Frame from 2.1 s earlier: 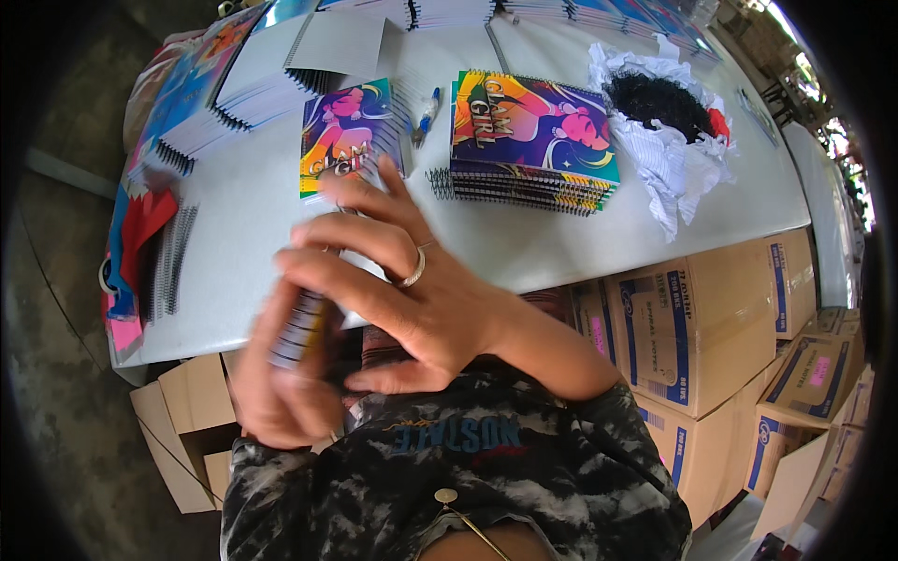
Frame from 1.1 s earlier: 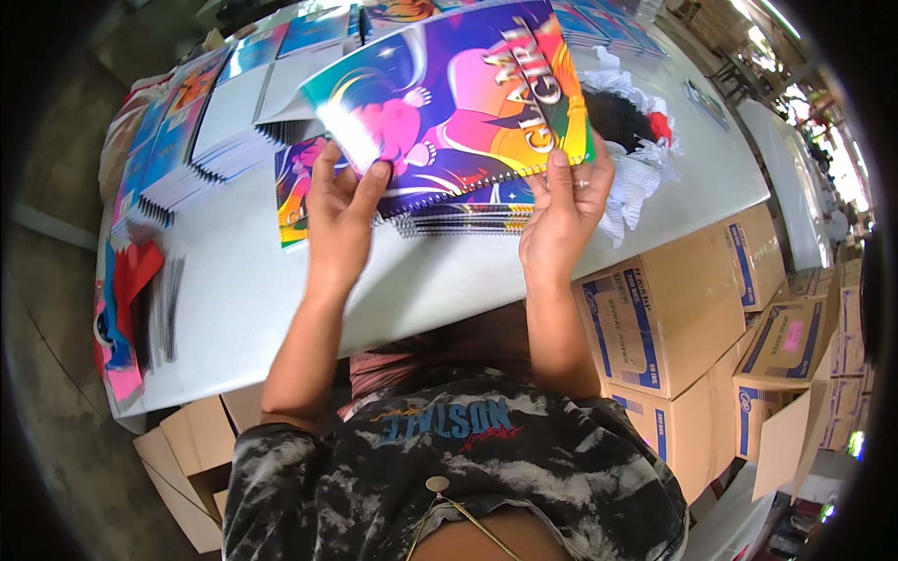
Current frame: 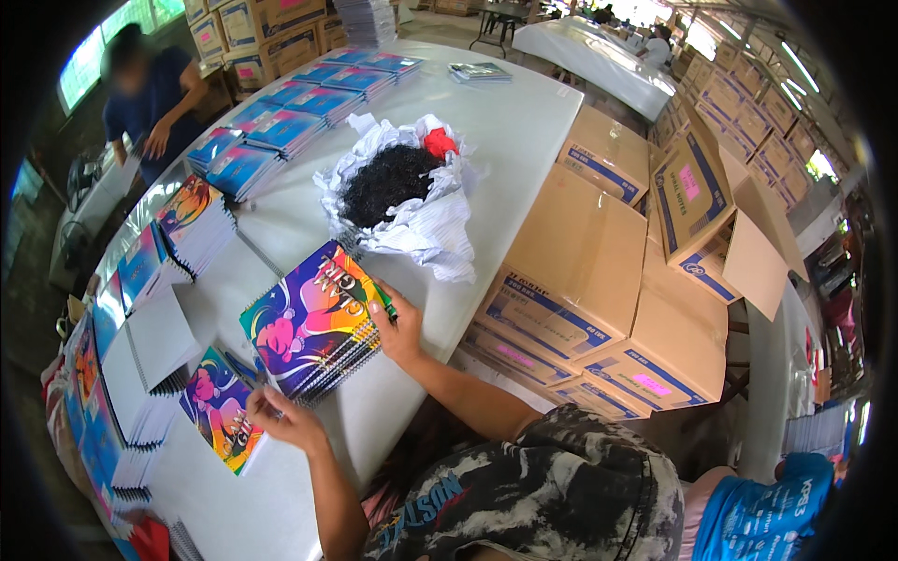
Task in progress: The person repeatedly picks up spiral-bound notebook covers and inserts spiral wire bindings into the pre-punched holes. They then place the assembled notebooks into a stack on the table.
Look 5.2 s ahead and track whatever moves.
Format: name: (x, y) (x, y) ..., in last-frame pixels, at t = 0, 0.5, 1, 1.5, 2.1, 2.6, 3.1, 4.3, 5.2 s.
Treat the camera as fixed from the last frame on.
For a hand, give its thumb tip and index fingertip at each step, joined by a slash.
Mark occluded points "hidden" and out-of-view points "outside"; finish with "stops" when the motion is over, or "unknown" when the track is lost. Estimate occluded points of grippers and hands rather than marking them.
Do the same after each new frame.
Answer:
Glam Girl notebook with blue back cover: (222, 408) (222, 408) (219, 415) (221, 415) (215, 421) (215, 424) (220, 425) (287, 466) (286, 468)
bunch of black spiral coils: (184, 541) (184, 541) (184, 541) (184, 541) (184, 541) (184, 541) (184, 541) (184, 541) (204, 530)
left hand: (265, 393)/(258, 394) (259, 459)/(239, 435) (247, 451)/(238, 433) (247, 446)/(237, 431) (210, 447)/(212, 440) (213, 442)/(215, 435) (221, 440)/(221, 435) (291, 495)/(262, 485) (205, 517)/(201, 520)
right hand: (373, 303)/(379, 278) (357, 360)/(368, 325) (337, 458)/(321, 454) (335, 453)/(322, 450) (274, 446)/(263, 400) (239, 392)/(236, 377) (245, 409)/(234, 368) (324, 447)/(315, 433) (321, 441)/(302, 435)

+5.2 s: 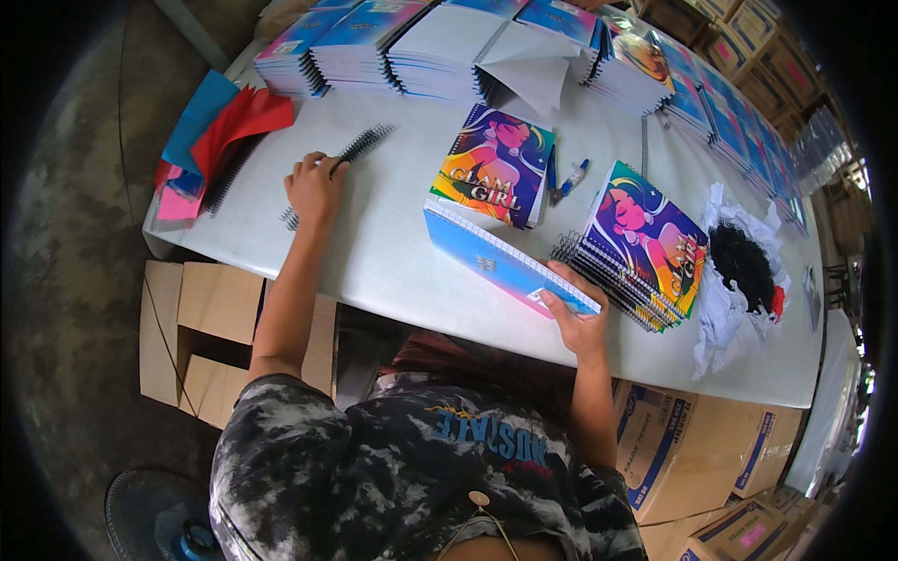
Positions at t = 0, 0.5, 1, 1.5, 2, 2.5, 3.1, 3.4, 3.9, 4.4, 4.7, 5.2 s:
Glam Girl notebook with blue back cover: (505, 262) (512, 263) (510, 255) (513, 248) (512, 253) (499, 260) (477, 275) (480, 281) (485, 268) (462, 274) (458, 257) (462, 235)
black spiral wire coil: hidden hidden (317, 164) (393, 196) (386, 174) (402, 170) (405, 171) (396, 191) (451, 207) (441, 222) (461, 237) (482, 236)
left hand: (342, 164)/(333, 160) (351, 162)/(337, 160) (344, 144)/(335, 147) (428, 182)/(422, 206) (425, 179)/(425, 185) (442, 204)/(455, 155) (431, 271)/(390, 184) (454, 324)/(461, 239) (458, 333)/(477, 260) (498, 329)/(502, 264) (508, 323)/(525, 247) (493, 366)/(522, 303)
right hand: (545, 292)/(546, 269) (548, 293)/(549, 271) (546, 288)/(550, 265) (550, 278)/(554, 254) (553, 282)/(553, 259) (544, 289)/(541, 262) (519, 309)/(520, 282) (510, 313)/(518, 282) (516, 307)/(527, 276) (504, 310)/(514, 277) (501, 307)/(510, 271) (492, 304)/(513, 256)

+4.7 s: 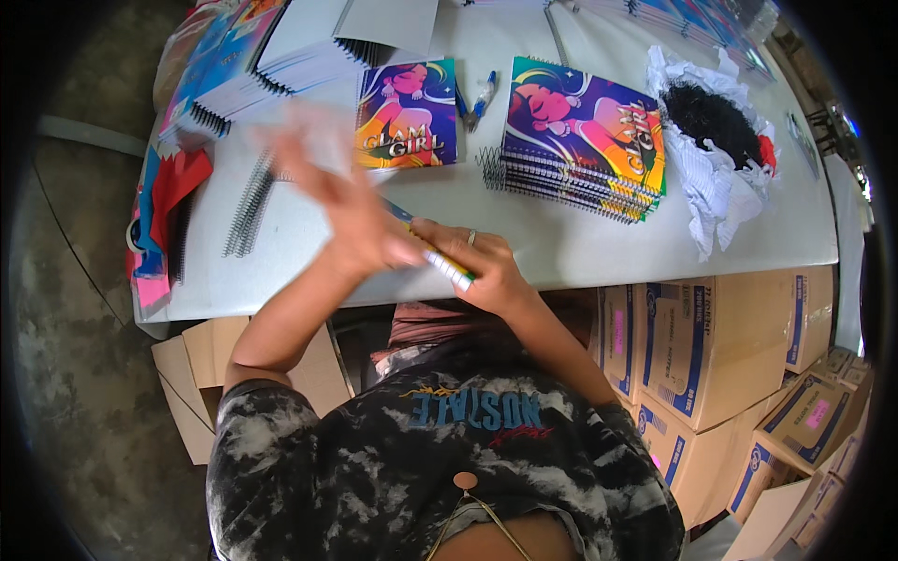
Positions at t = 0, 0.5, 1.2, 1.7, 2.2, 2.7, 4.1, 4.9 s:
Glam Girl notebook with blue back cover: (393, 224) (388, 202) (391, 291) (420, 259) (580, 69) (581, 116) stops
black spiral wire coil: (365, 208) (385, 197) (427, 222) (463, 221) outside (589, 71) stops
loose Glam Girl cover sheet: (406, 114) (406, 114) (406, 114) (406, 114) (406, 114) (406, 114) (523, 52) outside
left hand: (457, 271)/(429, 189) (459, 320)/(452, 246) (316, 235)/(325, 220) (372, 210)/(368, 198) (515, 67)/(480, 41) (467, 118)/(437, 87) (453, 172)/(420, 118) (419, 174)/(407, 125)
right hand: (442, 258)/(427, 219) (430, 258)/(424, 203) (366, 228)/(367, 210) (410, 227)/(419, 208) (729, 177)/(719, 144) (651, 160)/(661, 158) (530, 57)/(536, 52) outside

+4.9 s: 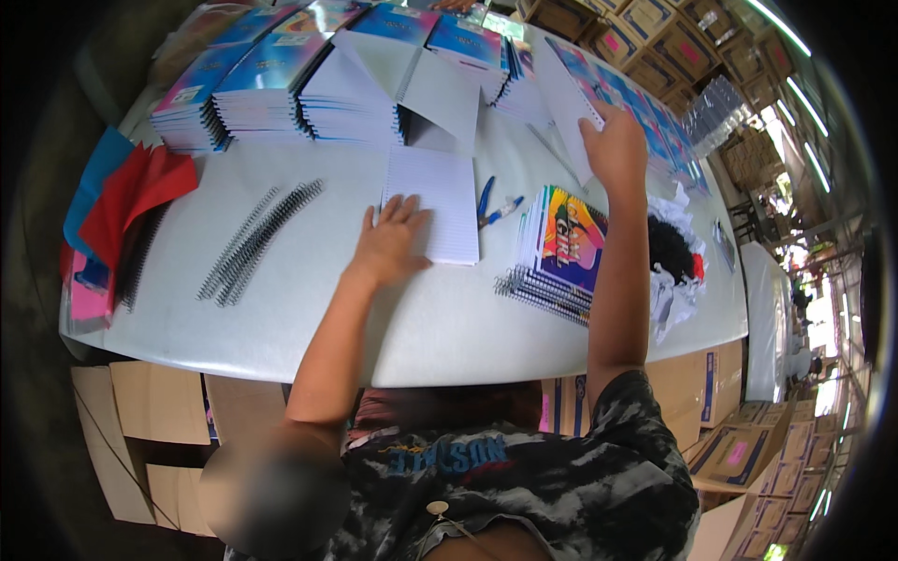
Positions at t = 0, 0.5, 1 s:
loose Glam Girl cover sheet: (572, 101) (450, 203) (445, 196)
left hand: (427, 263)/(426, 212) (412, 256)/(410, 233) (410, 236)/(404, 219)
right hand: (579, 121)/(582, 102) (426, 269)/(426, 220) (420, 256)/(420, 210)

